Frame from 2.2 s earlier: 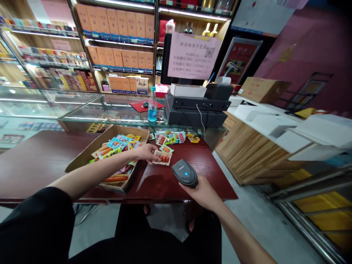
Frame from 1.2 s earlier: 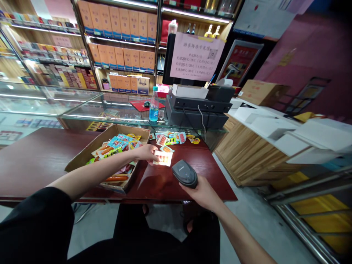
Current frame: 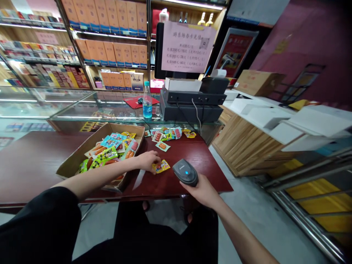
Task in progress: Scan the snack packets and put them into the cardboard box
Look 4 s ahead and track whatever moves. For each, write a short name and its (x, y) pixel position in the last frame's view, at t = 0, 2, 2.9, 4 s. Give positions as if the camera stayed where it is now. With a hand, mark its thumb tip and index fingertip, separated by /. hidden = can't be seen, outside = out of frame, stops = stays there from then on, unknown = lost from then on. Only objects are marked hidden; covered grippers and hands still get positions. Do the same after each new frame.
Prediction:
gray handheld barcode scanner: (185, 172) (192, 173) (198, 177) (192, 174)
green packet with orange snack: (163, 146) (163, 147) (176, 160) (167, 161)
left hand: (155, 172)/(160, 165) (162, 151)/(160, 144) (179, 155)/(177, 159) (171, 156)/(168, 161)
right hand: (182, 183)/(180, 175) (188, 182)/(187, 175) (195, 186)/(193, 177) (188, 181)/(187, 176)

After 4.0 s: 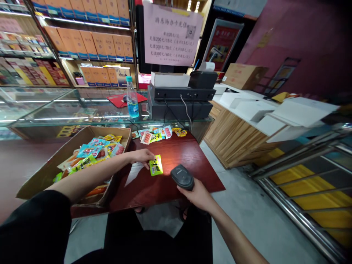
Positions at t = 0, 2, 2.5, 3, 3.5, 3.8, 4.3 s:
gray handheld barcode scanner: (183, 177) (183, 178) (201, 181) (182, 183) (175, 179) (174, 179) (169, 180)
blue sausage snack packet: (167, 132) (167, 132) (167, 136) (154, 153) (152, 162) (151, 163) (145, 165)
left hand: (160, 160)/(157, 165) (156, 144)/(158, 138) (168, 143)/(168, 134) (157, 155)/(153, 157) (155, 164)/(154, 164) (151, 168)/(149, 167) (144, 169)/(141, 169)
right hand: (179, 186)/(178, 181) (180, 187)/(178, 177) (197, 189)/(195, 180) (178, 195)/(175, 183) (171, 190)/(169, 180) (170, 191)/(168, 181) (164, 192)/(162, 181)

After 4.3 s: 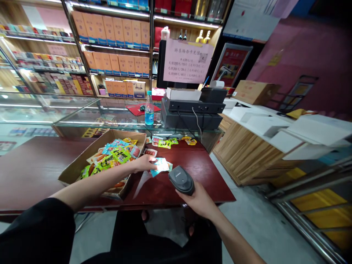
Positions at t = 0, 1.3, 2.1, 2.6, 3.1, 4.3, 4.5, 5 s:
gray handheld barcode scanner: (181, 180) (201, 190) (193, 186) (193, 186) (197, 183) (174, 178) (175, 179) (193, 188)
green packet with orange snack: (168, 166) (167, 167) (167, 165) (169, 168) (180, 160) hidden hidden hidden
left hand: (159, 169)/(156, 169) (165, 171)/(167, 166) (165, 166)/(166, 160) (166, 169)/(168, 165) (178, 161)/(180, 159) (114, 138)/(114, 134) (124, 145)/(124, 140) (160, 165)/(162, 156)
right hand: (177, 190)/(175, 180) (195, 200)/(194, 193) (188, 196)/(188, 189) (189, 196)/(188, 189) (191, 193)/(190, 186) (170, 188)/(168, 178) (172, 189)/(170, 179) (189, 198)/(188, 190)

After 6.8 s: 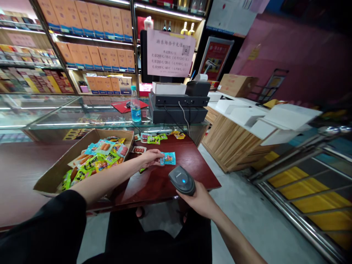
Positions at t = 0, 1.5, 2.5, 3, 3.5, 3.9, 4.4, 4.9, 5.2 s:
gray handheld barcode scanner: (182, 180) (161, 173) (182, 179) (183, 181) (182, 181) (179, 185) (178, 190) (177, 182) (176, 177)
lime green snack packet: (142, 169) (142, 169) (146, 168) (162, 161) (161, 163) (160, 165) (163, 168) (160, 163) (160, 163)
left hand: (166, 156)/(161, 155) (92, 141)/(89, 142) (145, 169)/(148, 162) (161, 163)/(159, 157) (158, 164)/(159, 158) (160, 166)/(158, 160) (162, 169)/(160, 162) (156, 166)/(159, 159) (159, 167)/(161, 160)
right hand: (177, 191)/(176, 184) (158, 183)/(156, 175) (178, 190)/(176, 181) (181, 191)/(178, 182) (179, 191)/(177, 182) (176, 195)/(174, 185) (176, 201)/(173, 190) (174, 192)/(172, 184) (173, 187)/(171, 179)

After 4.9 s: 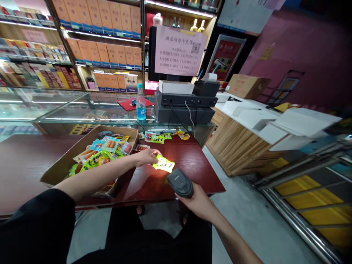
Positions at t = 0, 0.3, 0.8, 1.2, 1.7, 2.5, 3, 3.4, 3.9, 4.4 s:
gray handheld barcode scanner: (180, 183) (180, 178) (173, 175) (167, 174) (197, 183) (180, 178) (177, 177) (172, 178) (171, 163) (175, 161)
lime green snack packet: (163, 164) (164, 163) (155, 158) hidden hidden hidden hidden hidden hidden hidden
lime green snack packet: (158, 139) (158, 139) (158, 139) (158, 139) (161, 138) (160, 154) (159, 154) (144, 150) hidden hidden
left hand: (159, 166)/(162, 159) (163, 167)/(164, 161) (154, 160)/(153, 154) (113, 138)/(111, 134) (163, 141)/(164, 135) (162, 154)/(157, 151) (161, 153)/(157, 150) (144, 148)/(141, 146) (143, 155)/(148, 148) (152, 147)/(151, 145)
right hand: (177, 194)/(175, 185) (176, 189)/(174, 180) (169, 186)/(168, 176) (164, 183)/(162, 173) (192, 191)/(191, 182) (177, 187)/(175, 178) (173, 186)/(172, 178) (168, 187)/(167, 177) (167, 169)/(166, 167) (171, 165)/(171, 167)

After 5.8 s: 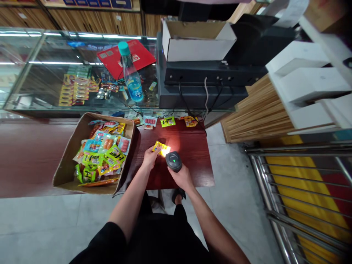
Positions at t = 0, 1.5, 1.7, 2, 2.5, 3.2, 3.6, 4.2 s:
gray handheld barcode scanner: (174, 161) (190, 154) (188, 152) (180, 154) (170, 165) (169, 166) (159, 162) (195, 160)
lime green snack packet: (168, 122) (170, 122) (169, 128) (166, 140) (159, 153) (157, 154) hidden hidden
left hand: (162, 147)/(162, 147) (167, 127)/(164, 121) (169, 130)/(166, 127) (165, 138)/(162, 138) (158, 153)/(155, 152) (154, 154)/(152, 153) (103, 151)/(101, 149) (191, 130)/(191, 124)
right hand: (169, 167)/(170, 164) (186, 160)/(186, 156) (185, 159)/(186, 156) (176, 161)/(177, 157) (167, 173)/(168, 168) (166, 174)/(168, 171) (158, 171)/(160, 169) (191, 165)/(192, 164)

